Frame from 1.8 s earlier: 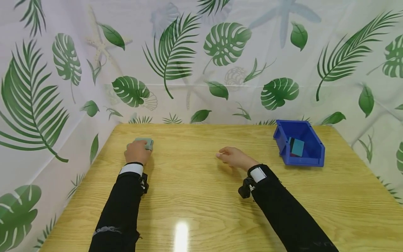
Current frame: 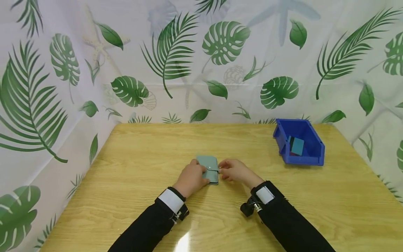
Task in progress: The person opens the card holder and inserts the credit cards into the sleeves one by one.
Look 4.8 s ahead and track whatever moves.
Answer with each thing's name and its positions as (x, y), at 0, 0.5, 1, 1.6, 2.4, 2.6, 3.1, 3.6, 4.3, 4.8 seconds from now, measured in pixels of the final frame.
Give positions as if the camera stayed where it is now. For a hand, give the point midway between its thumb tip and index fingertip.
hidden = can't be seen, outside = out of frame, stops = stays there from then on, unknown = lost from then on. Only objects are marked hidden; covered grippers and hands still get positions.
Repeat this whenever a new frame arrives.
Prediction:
pale green card holder: (208, 170) (216, 178) (216, 180) (217, 182) (217, 184) (219, 183) (219, 182) (225, 182) (219, 182) (207, 180)
left hand: (213, 172) (220, 180) (222, 183) (223, 183) (224, 185) (224, 185) (223, 184) (231, 173) (221, 162) (194, 174)
right hand: (224, 164) (229, 173) (223, 174) (224, 174) (225, 172) (229, 172) (244, 173) (244, 177) stops

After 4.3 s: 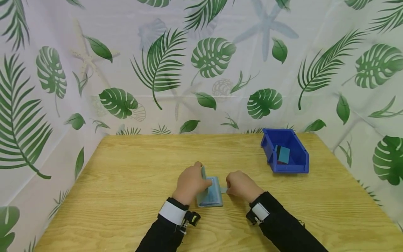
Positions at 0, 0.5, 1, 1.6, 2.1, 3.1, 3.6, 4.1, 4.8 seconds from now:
pale green card holder: (209, 191) (198, 189) stops
left hand: (211, 171) (184, 185) (194, 185) (213, 175) (208, 170) (195, 176) (215, 177) (218, 176) (189, 171)

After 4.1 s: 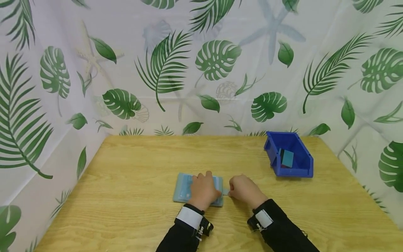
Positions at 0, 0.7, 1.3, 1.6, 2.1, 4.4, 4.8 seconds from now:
blue card with black stripe: (286, 158) (286, 158) (286, 158) (286, 158) (286, 158) hidden (273, 161)
blue plastic bin: (289, 155) (289, 155) (289, 155) (289, 155) (289, 155) hidden (279, 160)
left hand: (221, 179) (192, 174) (198, 182) stops
right hand: (235, 188) (235, 189) (236, 189) (239, 182) (290, 149) unknown

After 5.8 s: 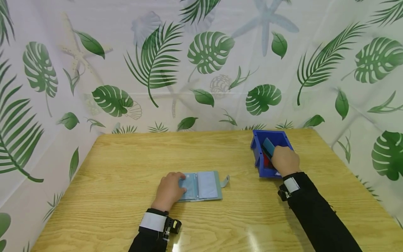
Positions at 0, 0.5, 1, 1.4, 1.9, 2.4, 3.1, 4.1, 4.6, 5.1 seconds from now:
blue card with black stripe: (268, 148) (270, 147) (272, 138) (248, 144) (211, 166) (200, 170) (188, 178) (195, 184) (187, 180) (189, 179)
left hand: (194, 180) (194, 180) (194, 180) (193, 178) (206, 166) (201, 166) (190, 173) (196, 179) (190, 176) (191, 174)
right hand: (277, 153) (277, 154) (279, 145) (255, 148) (221, 166) (213, 168) (212, 182) stops

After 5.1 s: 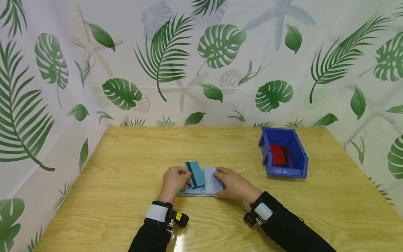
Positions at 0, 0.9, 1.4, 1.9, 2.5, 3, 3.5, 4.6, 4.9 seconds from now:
blue card with black stripe: (195, 174) (193, 175) (195, 175) (204, 181) (209, 180) (212, 181) (212, 180) (194, 179) hidden
left hand: (198, 170) (196, 171) (197, 172) (206, 177) (211, 177) (213, 170) (212, 170) (196, 175) (194, 176)

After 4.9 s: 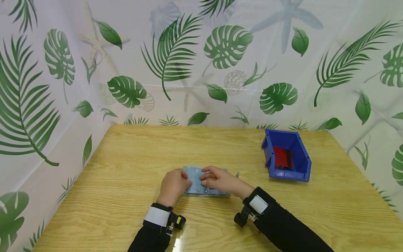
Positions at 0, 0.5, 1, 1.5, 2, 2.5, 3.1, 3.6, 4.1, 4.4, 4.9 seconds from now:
red credit card: (283, 157) (283, 157) (283, 157) (277, 151) (285, 147) (271, 141) (215, 176) (213, 173) (209, 183) (206, 181) (200, 181)
right hand: (208, 171) (221, 160) unknown

